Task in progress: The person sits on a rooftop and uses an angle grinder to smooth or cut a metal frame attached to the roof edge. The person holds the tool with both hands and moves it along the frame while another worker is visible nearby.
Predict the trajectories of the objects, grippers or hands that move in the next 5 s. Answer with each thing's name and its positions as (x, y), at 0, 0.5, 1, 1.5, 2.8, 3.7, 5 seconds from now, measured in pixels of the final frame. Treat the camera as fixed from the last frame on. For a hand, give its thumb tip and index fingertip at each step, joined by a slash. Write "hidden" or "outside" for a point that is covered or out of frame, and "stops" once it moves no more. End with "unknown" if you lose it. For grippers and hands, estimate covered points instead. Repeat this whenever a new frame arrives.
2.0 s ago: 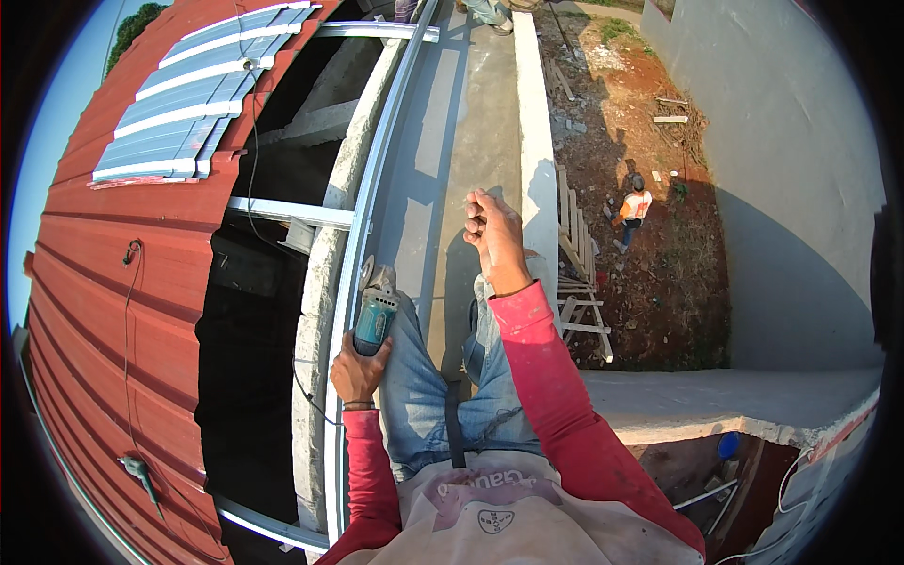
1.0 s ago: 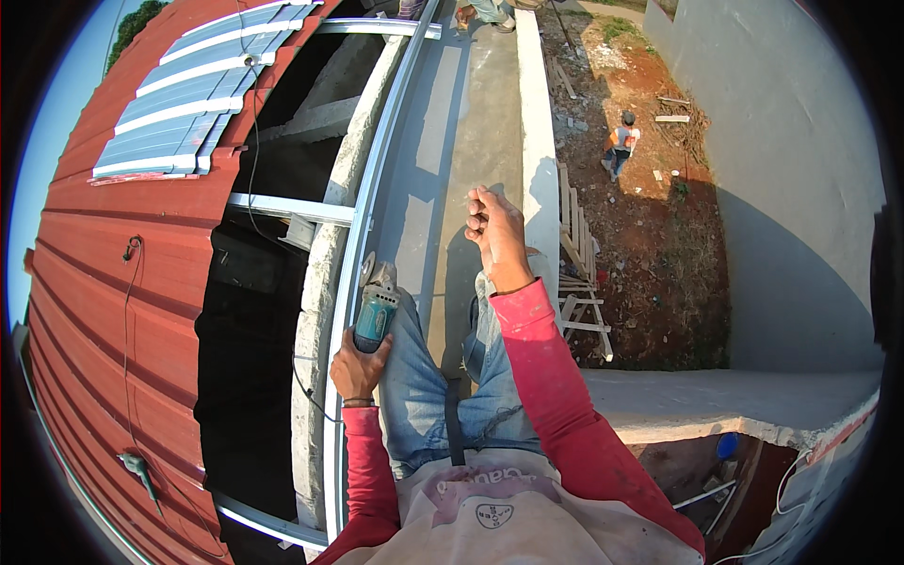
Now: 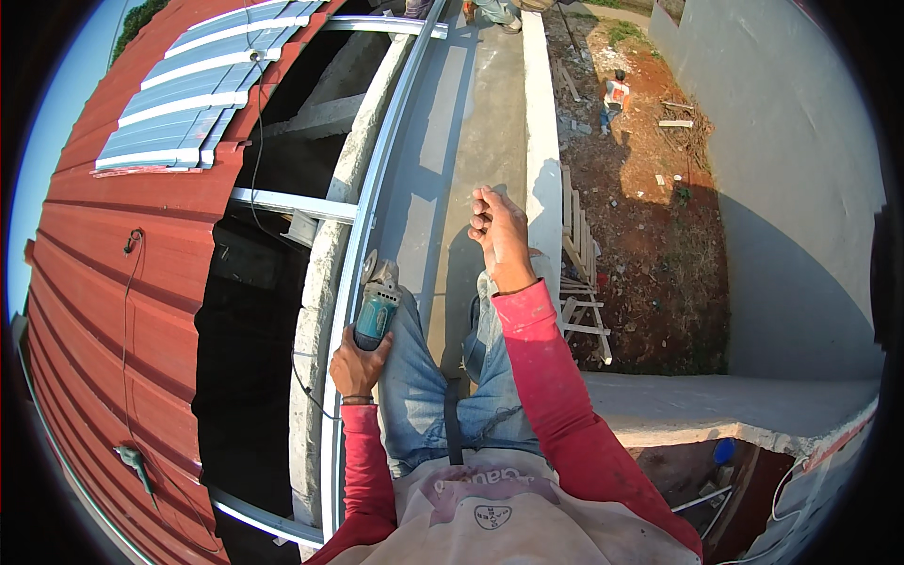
right hand: (486, 190)/(478, 197) (487, 190)/(479, 196) (488, 188)/(481, 195) (488, 188)/(481, 195) (476, 192)/(481, 193) (476, 196)/(485, 192) (396, 319)/(427, 328)

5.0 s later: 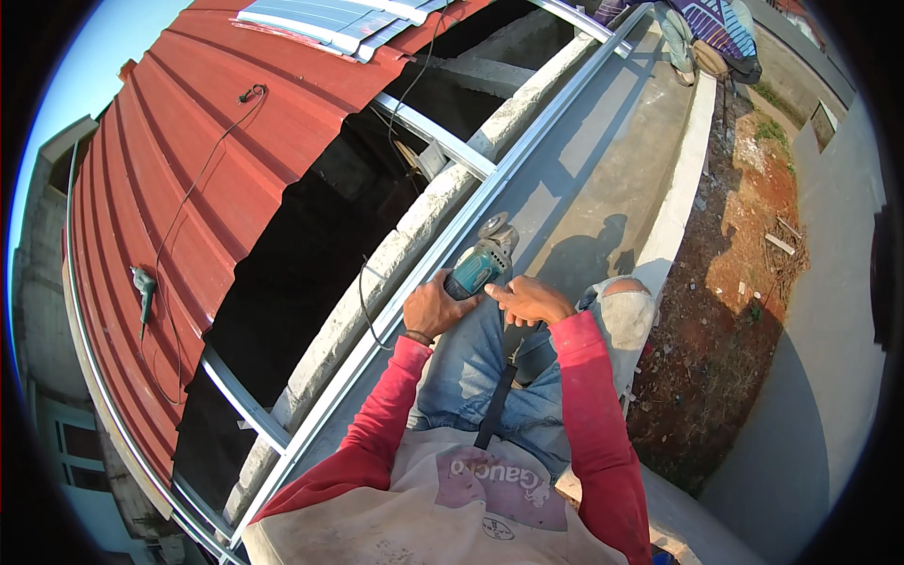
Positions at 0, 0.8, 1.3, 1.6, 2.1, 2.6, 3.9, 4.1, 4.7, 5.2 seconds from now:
teal corded angle grinder: (477, 266) (587, 238) (647, 254) (650, 250) (651, 256) (666, 279) (660, 232) (676, 244) (654, 337) (667, 338)
left hand: (480, 300)/(447, 275) (419, 238)/(423, 232) (395, 290)/(387, 302) (407, 301)/(387, 296) (417, 302)/(389, 299) (416, 302)/(391, 301) (418, 309)/(389, 305) stops
right hand: (491, 285)/(512, 308) (604, 223)/(573, 220) (671, 244)/(637, 220) (673, 239)/(646, 222) (671, 236)/(648, 236) (700, 268)/(681, 257) (679, 219)/(657, 220) (695, 235)/(670, 227) (672, 344)/(640, 323) (696, 348)/(662, 328)

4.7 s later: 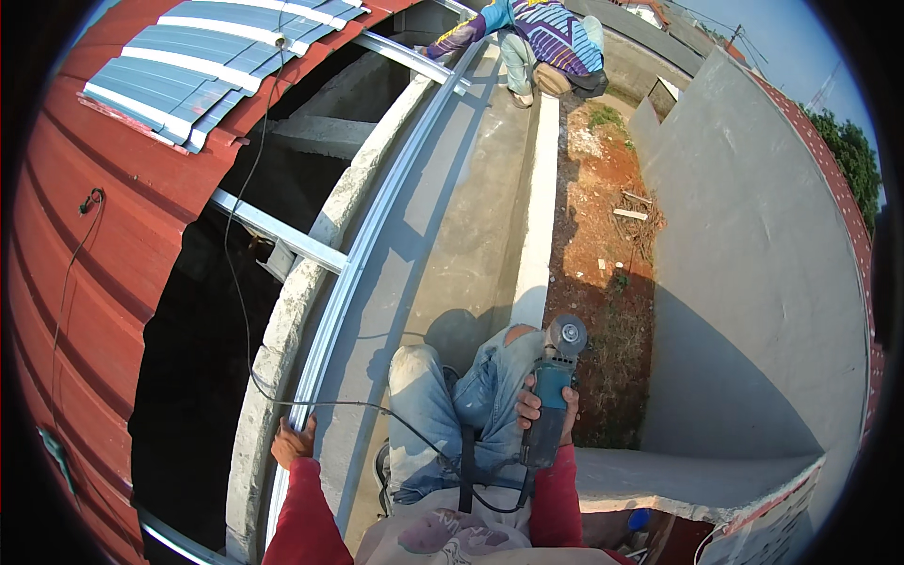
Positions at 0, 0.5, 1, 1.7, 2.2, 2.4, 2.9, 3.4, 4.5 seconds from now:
right hand: (571, 391)/(535, 383) (594, 385)/(558, 382) (581, 386)/(542, 382) stops

